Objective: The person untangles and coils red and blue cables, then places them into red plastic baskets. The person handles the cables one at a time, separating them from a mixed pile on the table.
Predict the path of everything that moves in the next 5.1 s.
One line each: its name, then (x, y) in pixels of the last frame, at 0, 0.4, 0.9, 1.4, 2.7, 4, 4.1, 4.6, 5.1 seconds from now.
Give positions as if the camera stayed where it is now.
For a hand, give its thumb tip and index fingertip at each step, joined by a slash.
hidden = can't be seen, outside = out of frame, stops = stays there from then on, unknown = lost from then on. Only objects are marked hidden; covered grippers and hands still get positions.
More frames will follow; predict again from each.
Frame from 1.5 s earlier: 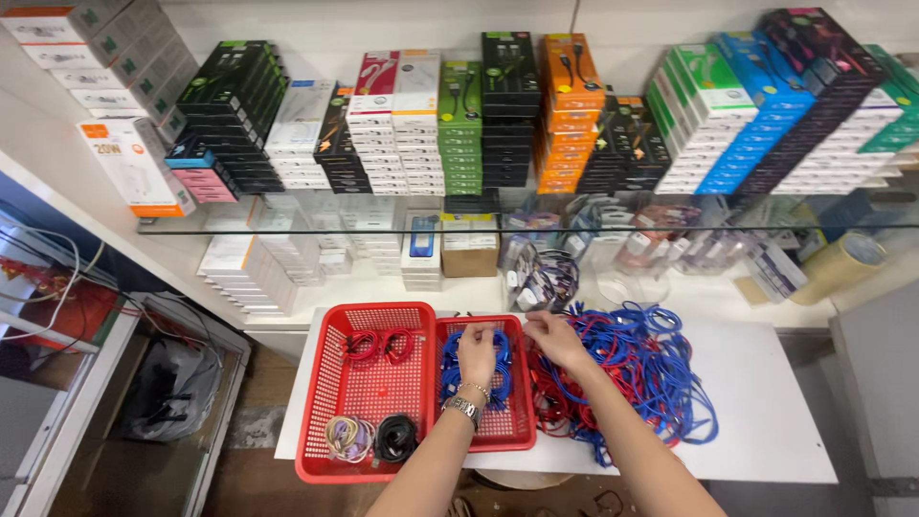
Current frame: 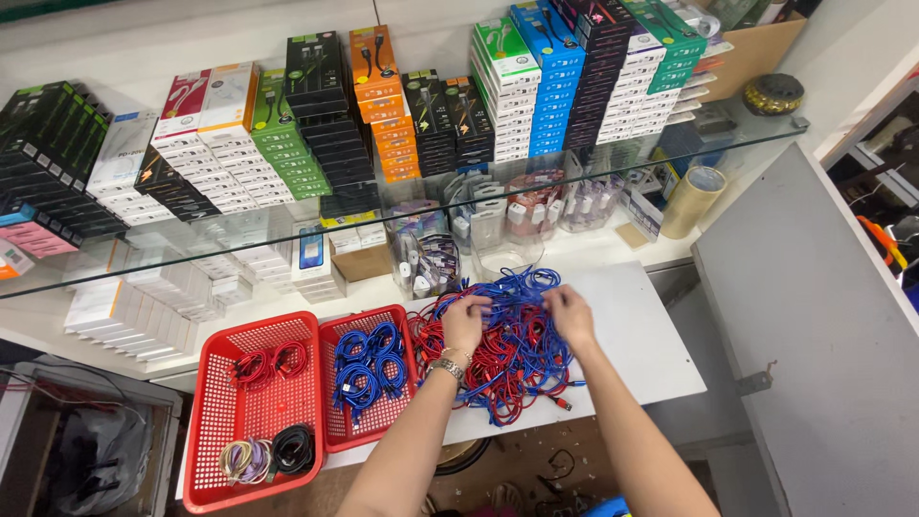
blue braided cable: (546, 297) (610, 274) (567, 337) hidden hidden hidden hidden hidden hidden
blue braided cable: hidden hidden hidden (479, 304) (420, 302) (441, 299) (442, 295) (400, 274) (451, 299)
left hand: (476, 304)/(488, 301) (434, 303)/(439, 298) (513, 372)/(501, 356) (476, 326)/(470, 327) (408, 300)/(417, 296) (457, 313)/(449, 293) (457, 320)/(455, 300) (410, 285)/(409, 273) (465, 317)/(457, 305)
right hand: (550, 292)/(545, 296) (631, 269)/(622, 270) (553, 353)/(573, 327) (539, 330)/(538, 314) (504, 328)/(494, 305) (467, 294)/(474, 309) (478, 281)/(484, 288) (487, 356)/(488, 364) (483, 293)/(475, 303)

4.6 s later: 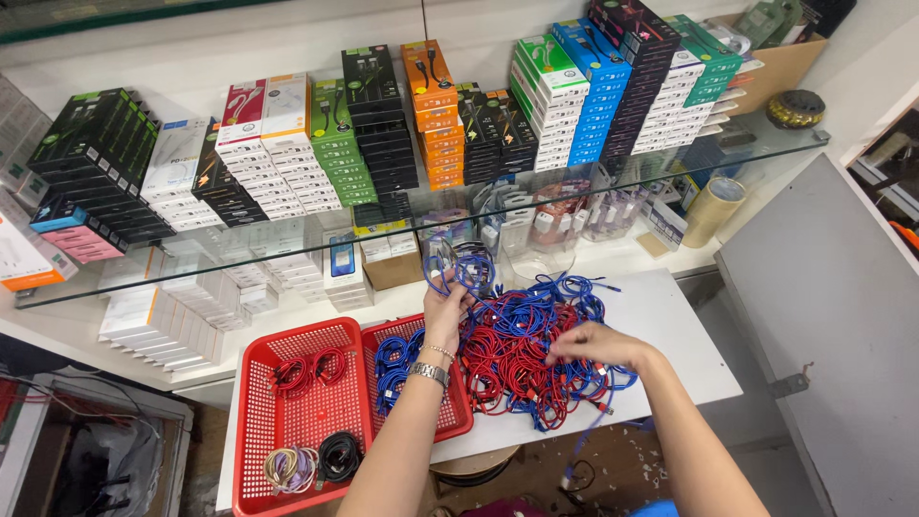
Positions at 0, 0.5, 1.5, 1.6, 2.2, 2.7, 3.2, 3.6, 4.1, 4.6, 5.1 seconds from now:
blue braided cable: (457, 273) (507, 297) (492, 294) (477, 290) (498, 305) (548, 297) (523, 301) (521, 281) (527, 289) (486, 266) (504, 278)
left hand: (464, 284)/(461, 273) (524, 314)/(512, 303) (487, 286)/(499, 305) (471, 281)/(486, 303) (497, 278)/(512, 296) (501, 306)/(508, 323) (519, 290)/(520, 311) (470, 272)/(478, 290) (511, 288)/(517, 308) (475, 253)/(488, 260) (486, 257)/(510, 259)
right hand: (551, 352)/(547, 361) (541, 291)/(531, 301) (566, 291)/(560, 304) (593, 288)/(584, 302) (528, 334)/(519, 334) (607, 280)/(609, 286) (531, 306)/(524, 296) (589, 294)/(573, 294) (559, 271)/(550, 283) (535, 318)/(527, 326) (546, 315)/(542, 333)

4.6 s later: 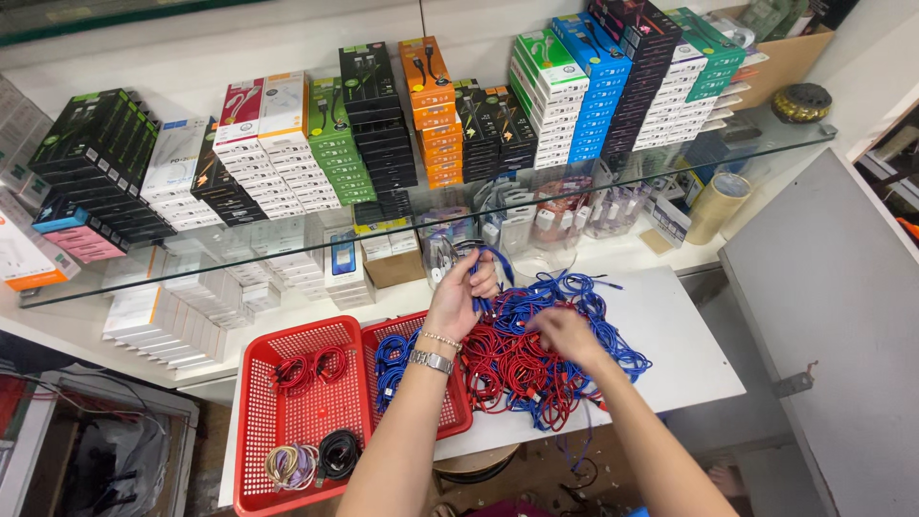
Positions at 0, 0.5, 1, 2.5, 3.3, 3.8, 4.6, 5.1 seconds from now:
blue braided cable: (488, 266) (507, 277) (526, 314) (539, 294) (533, 307) (508, 287) (512, 279) (541, 307)
left hand: (476, 253)/(489, 260) (487, 257)/(512, 259) (520, 314)/(525, 327) (524, 299)/(535, 317) (524, 298)/(533, 322) (514, 270)/(522, 279) (532, 271)/(530, 281) (525, 284)/(529, 304)
right hand: (538, 318)/(530, 326) (549, 315)/(545, 333) (562, 294)/(553, 310) (566, 261)/(559, 274) (575, 276)/(563, 283) (524, 325)/(515, 340) (537, 312)/(524, 324) (570, 294)/(564, 304)

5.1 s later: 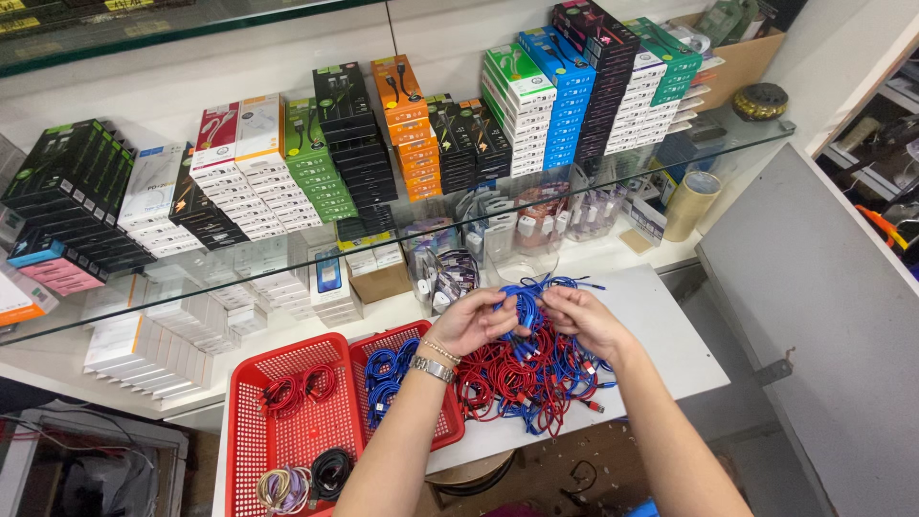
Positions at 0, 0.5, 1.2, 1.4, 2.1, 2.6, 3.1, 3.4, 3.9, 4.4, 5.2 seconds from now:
blue braided cable: (518, 309) (508, 314) (482, 296) (492, 298) (514, 308) (487, 316) (422, 347) (383, 358) (383, 365) (395, 362) (395, 362)
left hand: (501, 287)/(506, 306) (508, 312)/(500, 333) (481, 277)/(490, 285) (494, 283)/(504, 289) (514, 311)/(510, 307) (484, 314)/(474, 304) (404, 357)/(405, 345) (369, 372)/(358, 361) (377, 371)/(368, 359) (455, 336)/(452, 327) (491, 349)/(491, 350)
right hand: (547, 295)/(541, 305) (526, 323)/(521, 325) (496, 333)/(493, 319) (501, 318)/(498, 308) (511, 312)/(519, 303) (496, 322)/(497, 316) (432, 342)/(429, 341) (398, 353)/(399, 344) (389, 361)/(390, 350) (490, 329)/(488, 321) (534, 311)/(520, 287)

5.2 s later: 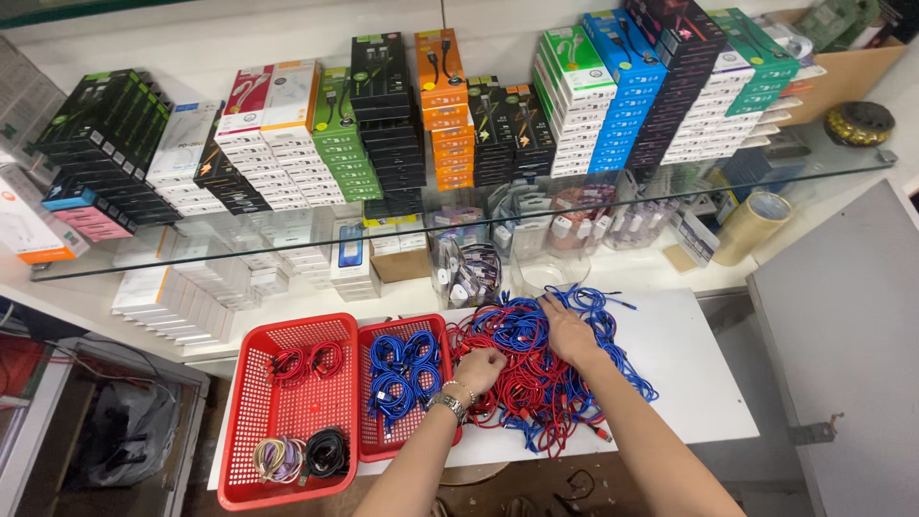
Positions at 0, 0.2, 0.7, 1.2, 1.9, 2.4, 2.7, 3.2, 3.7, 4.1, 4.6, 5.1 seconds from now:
blue braided cable: (523, 325) (534, 323) (544, 294) (505, 307) (526, 326) (526, 315) (527, 313) (522, 322) (518, 314) (514, 314) (507, 309) (468, 301)
left hand: (502, 359)/(502, 359) (500, 355)/(501, 354) (565, 344)/(558, 314) (494, 303)/(508, 292) (513, 323)/(513, 311) (503, 311)/(509, 315) (491, 307)/(499, 306) (505, 309)/(515, 307) (461, 296)/(475, 298) (478, 296)/(487, 307) (512, 321)/(507, 298) (478, 304)/(469, 293)
right hand: (554, 327)/(543, 299) (554, 331)/(553, 310) (548, 284)/(540, 289) (521, 331)/(539, 330) (537, 337)/(531, 301) (547, 330)/(545, 328) (581, 314)/(571, 320) (550, 323)/(548, 310) (653, 301)/(643, 299) (603, 335)/(614, 317) (525, 340)/(519, 337) (618, 300)/(598, 297)

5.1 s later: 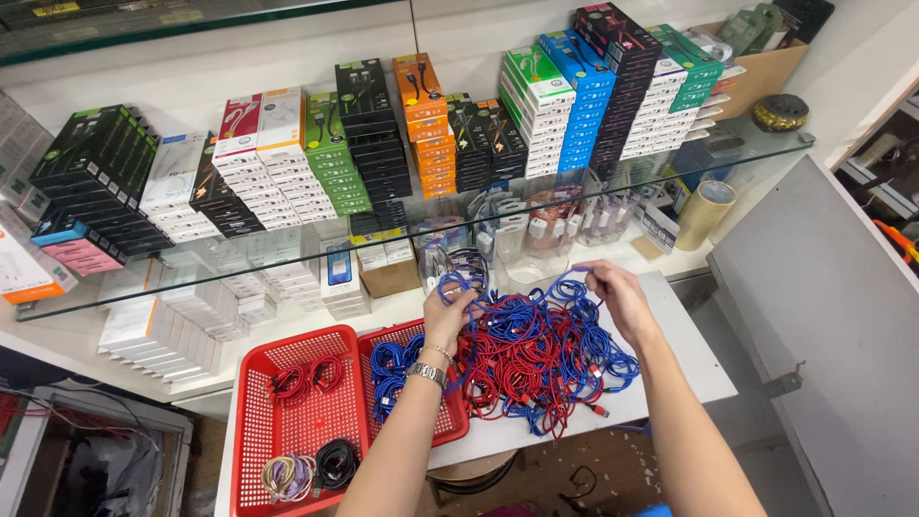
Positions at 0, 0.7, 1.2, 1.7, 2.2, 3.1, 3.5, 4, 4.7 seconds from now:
blue braided cable: (462, 292) (491, 294) (493, 288) (504, 294) (499, 295) (497, 296) (498, 282) (449, 301) (491, 309)
left hand: (473, 292)/(462, 284) (495, 295)/(490, 285) (462, 291)/(449, 283) (470, 288)/(481, 279) (460, 298)/(475, 301) (489, 295)/(499, 302) (472, 294)/(482, 306) (431, 284)/(446, 286) (473, 312)/(477, 333)
right hand: (597, 271)/(579, 271) (517, 310)/(508, 311) (562, 282)/(554, 293) (577, 310)/(583, 310) (545, 290)/(525, 304) (510, 301)/(503, 294) (516, 283)/(513, 281) (515, 301)/(514, 307) (514, 292)/(512, 292)

